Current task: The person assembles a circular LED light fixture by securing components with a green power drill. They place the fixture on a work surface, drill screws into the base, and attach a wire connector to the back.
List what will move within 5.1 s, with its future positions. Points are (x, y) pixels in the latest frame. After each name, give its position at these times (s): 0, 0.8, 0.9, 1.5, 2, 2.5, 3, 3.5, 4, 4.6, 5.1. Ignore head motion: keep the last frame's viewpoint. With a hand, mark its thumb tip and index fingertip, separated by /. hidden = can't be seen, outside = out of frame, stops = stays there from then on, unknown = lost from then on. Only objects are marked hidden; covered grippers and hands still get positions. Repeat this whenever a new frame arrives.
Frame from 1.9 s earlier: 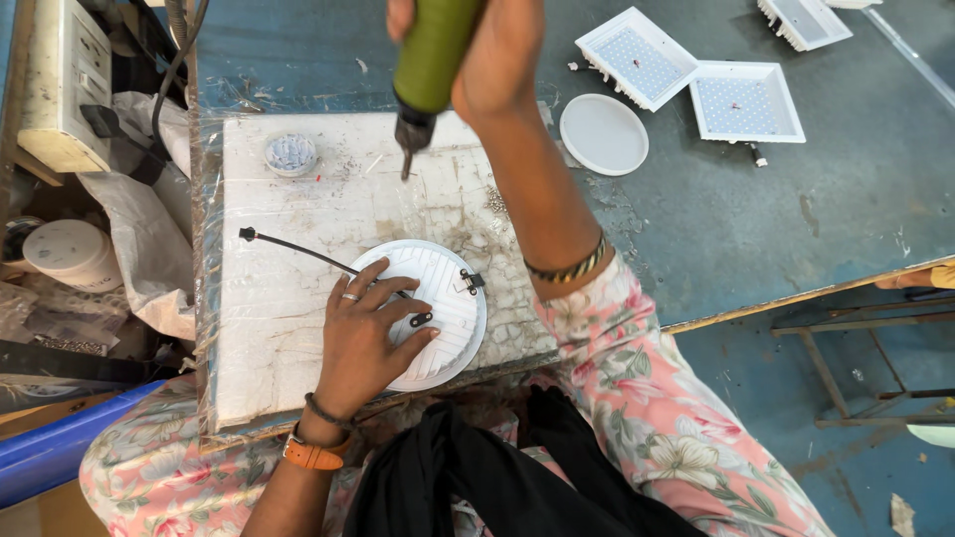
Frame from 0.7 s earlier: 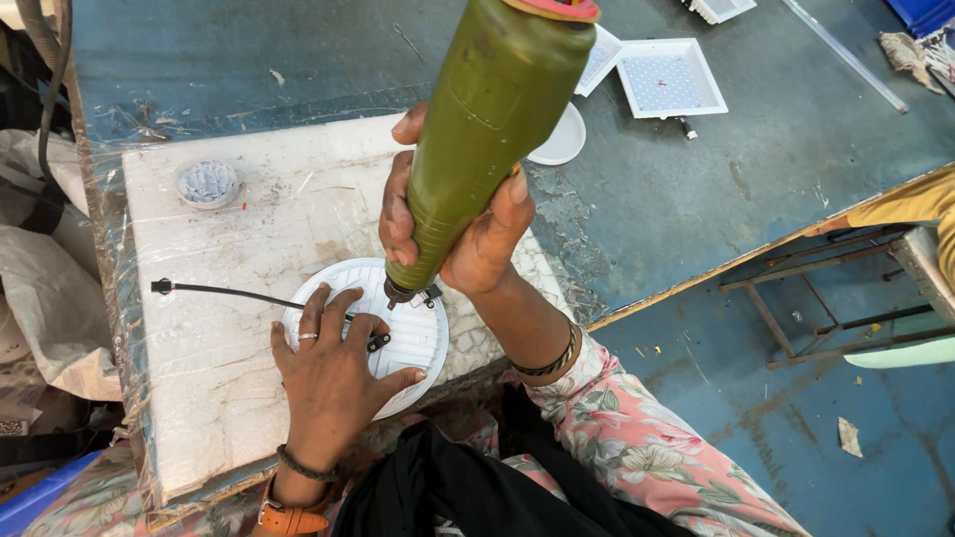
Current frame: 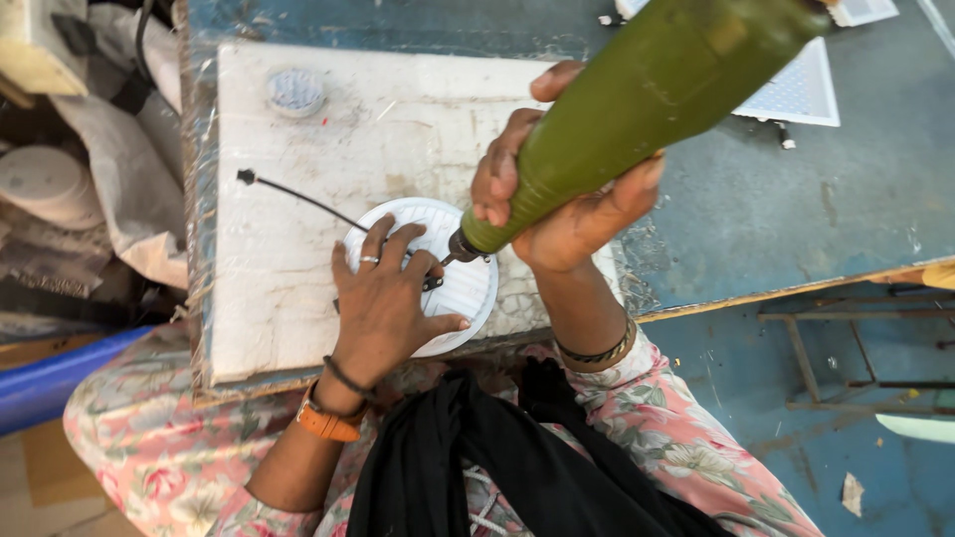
green power drill: (634, 104) (627, 144) (622, 147) (607, 164) (604, 154) (586, 145) outside outside stops
round white LED fixture with black wire: (419, 276) (420, 268) (420, 267) (419, 270) (421, 274) (420, 273) (425, 286) (428, 293) (421, 273) stops
small black cable clamp: (433, 280) (436, 276) (435, 275) (435, 278) (436, 279) (433, 278) (425, 293) (374, 311) (381, 298) (381, 290) (437, 271)
left hand: (462, 328)/(434, 278) (464, 324)/(438, 275) (464, 324)/(438, 273) (464, 326)/(437, 274) (456, 300)/(436, 256) (448, 292)/(433, 260) (442, 303)/(435, 292) (396, 313)/(382, 298) (393, 302)/(380, 290) (396, 293)/(386, 283) (447, 280)/(439, 275)
right hand: (674, 171)/(541, 100) (635, 230)/(526, 150) (628, 241)/(521, 153) (612, 254)/(513, 160) (618, 244)/(518, 153) (600, 227)/(504, 137) (656, 96)/outside (421, 259)/(417, 230) (452, 250)/(452, 241) (453, 302)/(450, 294) (445, 346)/(446, 334)

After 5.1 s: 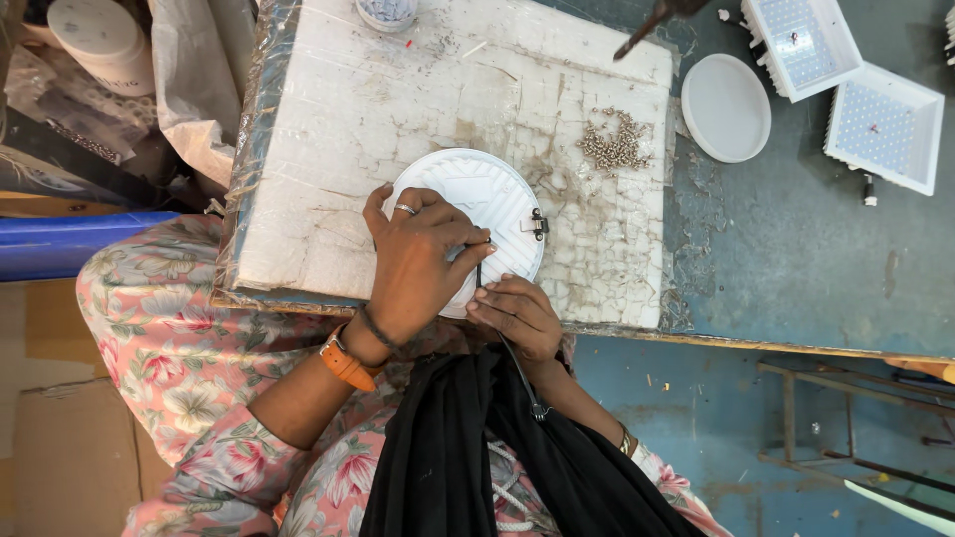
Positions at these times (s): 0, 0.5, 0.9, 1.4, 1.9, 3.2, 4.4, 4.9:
green power drill: (675, 7) hidden hidden hidden outside (735, 125) (787, 130) (792, 151)
round white LED fixture with black wire: (466, 231) (472, 234) (471, 232) (470, 227) (460, 223) (478, 219) (482, 221) (471, 222)
small black cable clamp: (483, 237) (484, 243) (486, 245) (489, 241) (479, 227) hidden (506, 233) (492, 237)
left hand: (492, 249)/(484, 242) (477, 254)/(484, 243) (475, 256)/(482, 246) (475, 250)/(481, 244) (469, 236)/(473, 232) (479, 238)/(484, 231) (495, 240)/(491, 238) (480, 322)/(485, 235)
right hand: (468, 315)/(474, 304) (469, 315)/(476, 306) (468, 311)/(475, 306) (525, 309)/(500, 300) outside (814, 192)/(734, 92) (802, 201)/(694, 97) (870, 221)/(763, 91)

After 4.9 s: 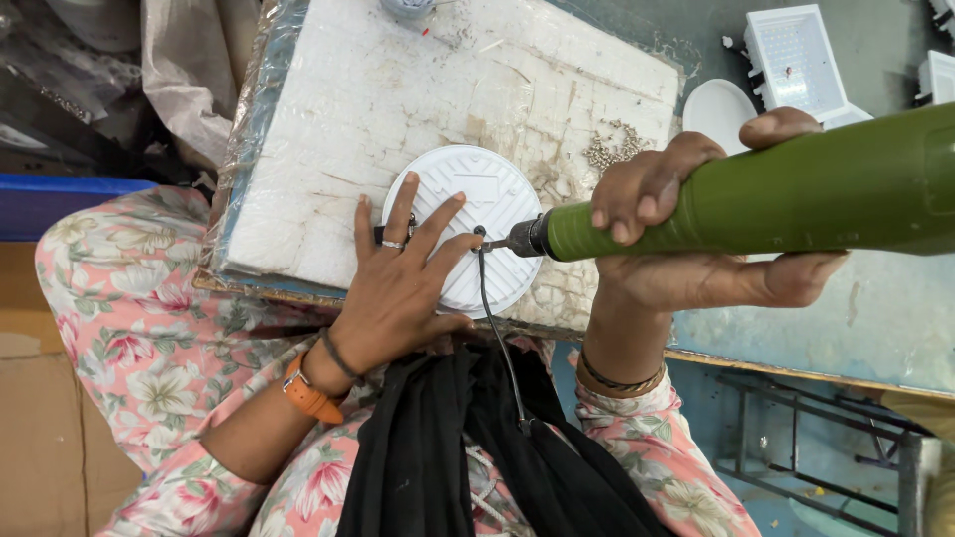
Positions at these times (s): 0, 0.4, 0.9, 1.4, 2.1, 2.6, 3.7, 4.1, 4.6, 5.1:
green power drill: (776, 194) (768, 199) (760, 203) (748, 187) (786, 148) (783, 197) outside stops
round white LED fixture with black wire: (463, 231) (464, 230) (460, 231) (461, 228) (458, 236) (460, 231) (453, 248) (476, 261) (517, 132) (421, 185)
round white diffuser cover: (719, 113) (719, 113) (719, 113) (719, 113) (719, 113) (719, 113) (719, 113) (719, 113) (760, 138) (748, 188)
left hand: (463, 331)/(476, 245) (463, 324)/(476, 243) (463, 324)/(469, 242) (461, 325)/(467, 239) (462, 328)/(466, 243) (464, 322)/(470, 239) (448, 341)/(456, 252) (424, 335)/(435, 284) (483, 113)/(476, 43) (363, 153)/(355, 112)
right hand: (845, 268)/(758, 138) (824, 276)/(743, 146) (800, 286)/(715, 154) (759, 258)/(637, 152) (793, 226)/(695, 140) (782, 269)/(688, 169) (636, 183)/(648, 152) (706, 229)/(710, 224) (702, 170)/(701, 158) (669, 239)/(662, 226)

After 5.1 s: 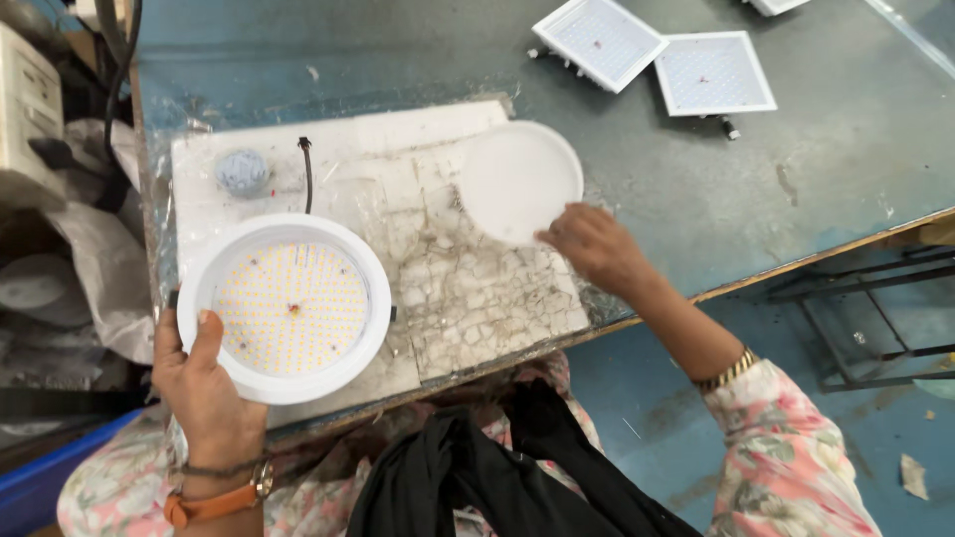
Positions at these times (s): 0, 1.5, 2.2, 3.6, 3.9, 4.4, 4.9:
round white LED fixture with black wire: (286, 307) (291, 300) (308, 306) (296, 300) (317, 306) (310, 309) (332, 306)
round white diffuser cover: (521, 182) (510, 220) (548, 324) (379, 326) (386, 328) (378, 331) (343, 332)
left hand: (216, 309)/(200, 282) (228, 305)/(208, 277) (221, 301)/(228, 273) (246, 303)/(265, 275) (252, 301)/(282, 272) (267, 344)/(294, 281) (330, 354)/(297, 290)
right hand: (555, 239)/(539, 232) (560, 300)/(555, 292) (597, 256)/(581, 250) (431, 288)/(414, 257) (446, 281)/(440, 253) (427, 306)/(426, 277) (389, 309)/(399, 277)

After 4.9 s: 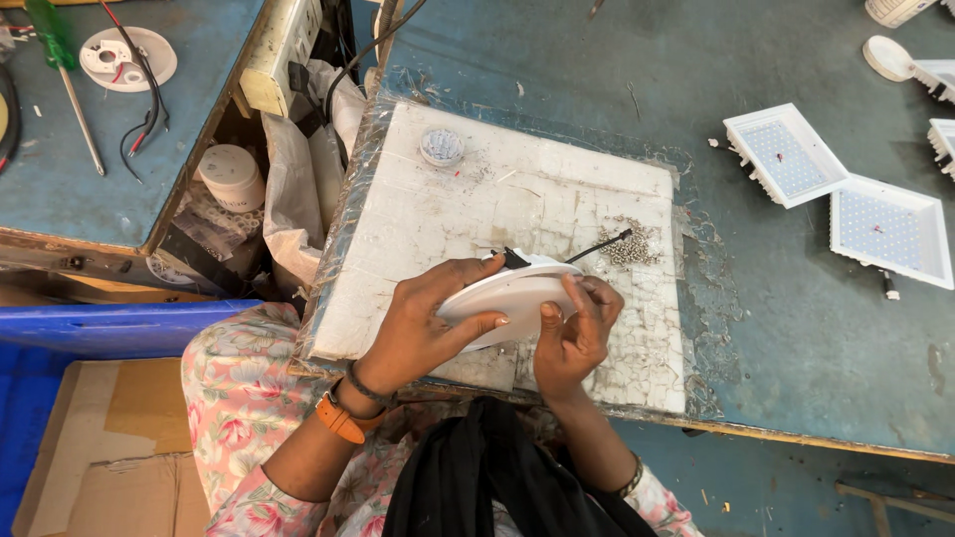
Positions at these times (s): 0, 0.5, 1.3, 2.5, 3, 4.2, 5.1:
round white LED fixture with black wire: (507, 283) (496, 289) (479, 276) (480, 279) (466, 276) (468, 306) (460, 315)
round white diffuser cover: (507, 309) (491, 304) (479, 279) (481, 294) (473, 292) (491, 336) (478, 343)
left hand: (502, 323)/(499, 260) (492, 306)/(487, 246) (467, 263)/(456, 218) (475, 313)/(471, 247) (474, 301)/(444, 259) (475, 343)/(469, 257) (471, 344)/(463, 278)
right hand: (542, 305)/(562, 281) (533, 288)/(549, 260) (602, 315)/(583, 317) (522, 289)/(527, 241) (532, 295)/(555, 292) (498, 248)/(494, 275) (495, 312)/(485, 285)

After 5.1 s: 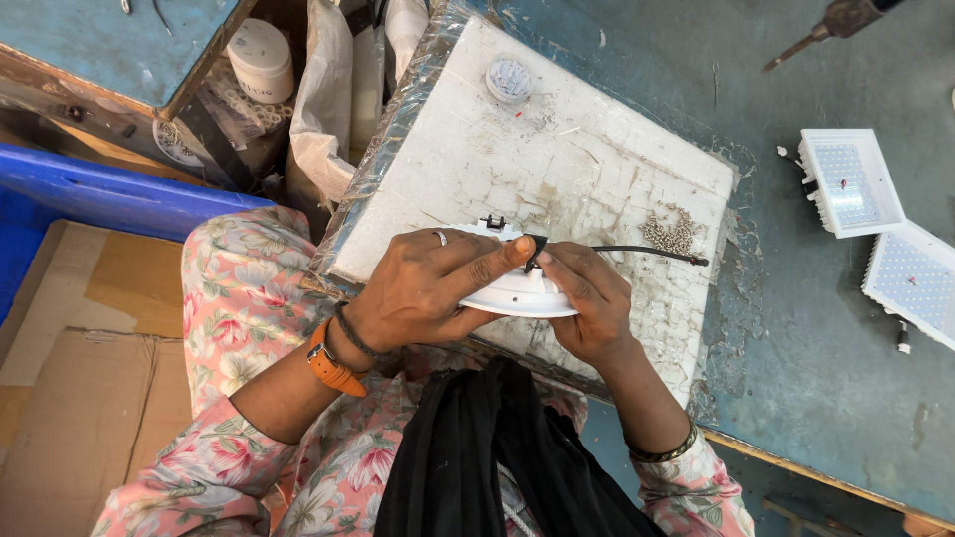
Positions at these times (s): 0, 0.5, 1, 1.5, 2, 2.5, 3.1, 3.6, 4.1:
round white LED fixture with black wire: (504, 277) (513, 273) (524, 267) (538, 245) (549, 246) (541, 256) (532, 265) (545, 265) (551, 261)
round white diffuser cover: (518, 312) (520, 307) (544, 310) (549, 268) (556, 269) (565, 290) (549, 293) (558, 293) (564, 285)
left hand: (507, 311)/(529, 240) (503, 304)/(534, 231) (520, 307)/(558, 247) (523, 269)/(537, 186) (534, 272)/(559, 195) (553, 296)/(587, 223) (551, 302)/(581, 224) (547, 298)/(580, 227) (556, 291)/(585, 216)
right hand: (535, 282)/(542, 252) (529, 284)/(544, 249) (840, 158)/(853, 169) (752, 218)/(746, 222) (625, 274)/(631, 265) (627, 279)/(630, 275) (573, 285)/(562, 273) outside unknown

